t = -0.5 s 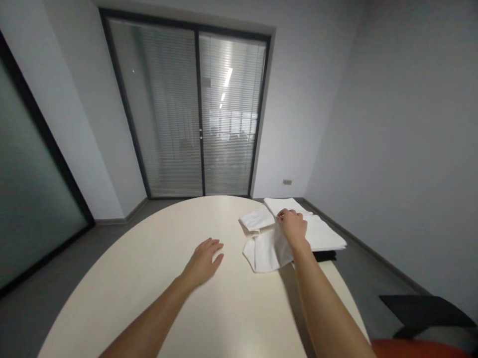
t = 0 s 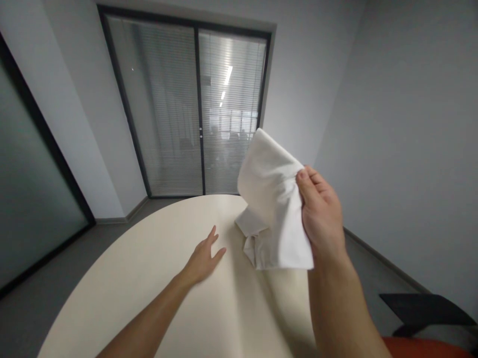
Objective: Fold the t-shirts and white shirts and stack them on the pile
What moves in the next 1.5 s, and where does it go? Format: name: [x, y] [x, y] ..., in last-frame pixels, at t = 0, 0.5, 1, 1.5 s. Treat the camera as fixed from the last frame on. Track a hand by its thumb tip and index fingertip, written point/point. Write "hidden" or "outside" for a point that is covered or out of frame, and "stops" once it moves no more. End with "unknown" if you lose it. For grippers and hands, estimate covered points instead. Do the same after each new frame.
white shirt: [275, 207] [268, 234] [225, 293] [231, 304]
left hand: [222, 247]/[214, 226] [214, 222]/[216, 217] [245, 275]/[259, 281] [220, 253]/[222, 238]
right hand: [301, 171]/[287, 170] [286, 189]/[270, 192] [236, 213]/[233, 219] [251, 252]/[248, 249]

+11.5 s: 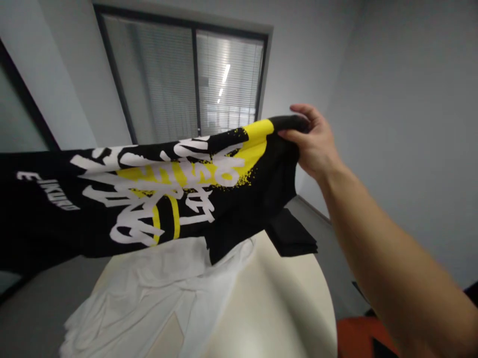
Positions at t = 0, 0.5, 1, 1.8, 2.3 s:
white shirt: [161, 293] [161, 293] [161, 293] [167, 317] [101, 311]
black t-shirt with yellow and white print: [161, 194] [152, 248] [191, 285] [192, 277] [204, 277]
plain black t-shirt: [291, 235] [291, 235] [291, 235] [291, 235] [280, 229]
right hand: [277, 131]/[285, 109] [258, 206]/[252, 204] [232, 271]/[219, 230] [235, 252]/[229, 228] [290, 226]/[296, 229]

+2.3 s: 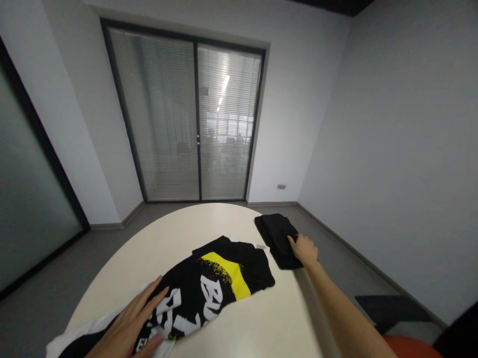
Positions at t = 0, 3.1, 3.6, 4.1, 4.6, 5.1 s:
plain black t-shirt: [280, 239] hidden [190, 314] hidden hidden hidden
black t-shirt with pink print: hidden hidden [183, 199] [175, 289] [194, 300] [190, 300]

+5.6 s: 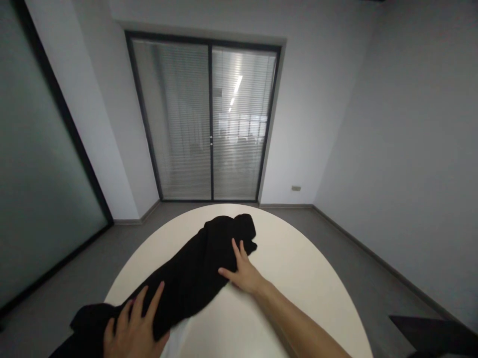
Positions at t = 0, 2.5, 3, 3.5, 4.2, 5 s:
white shirt: [176, 340] hidden [179, 302] stops
black t-shirt with pink print: [183, 278] hidden [184, 261] stops

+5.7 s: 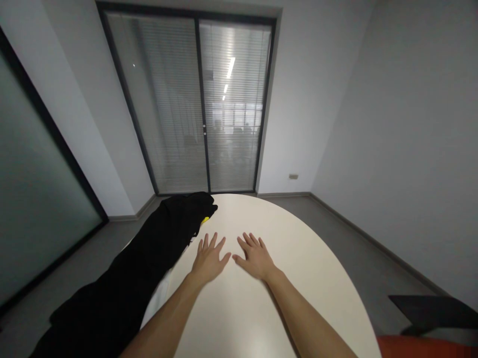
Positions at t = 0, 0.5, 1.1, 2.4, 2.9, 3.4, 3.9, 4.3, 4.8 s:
black t-shirt with pink print: [136, 271] [136, 271] [136, 271] [142, 272] [145, 272] [147, 267] [162, 262] [168, 263] [171, 267]

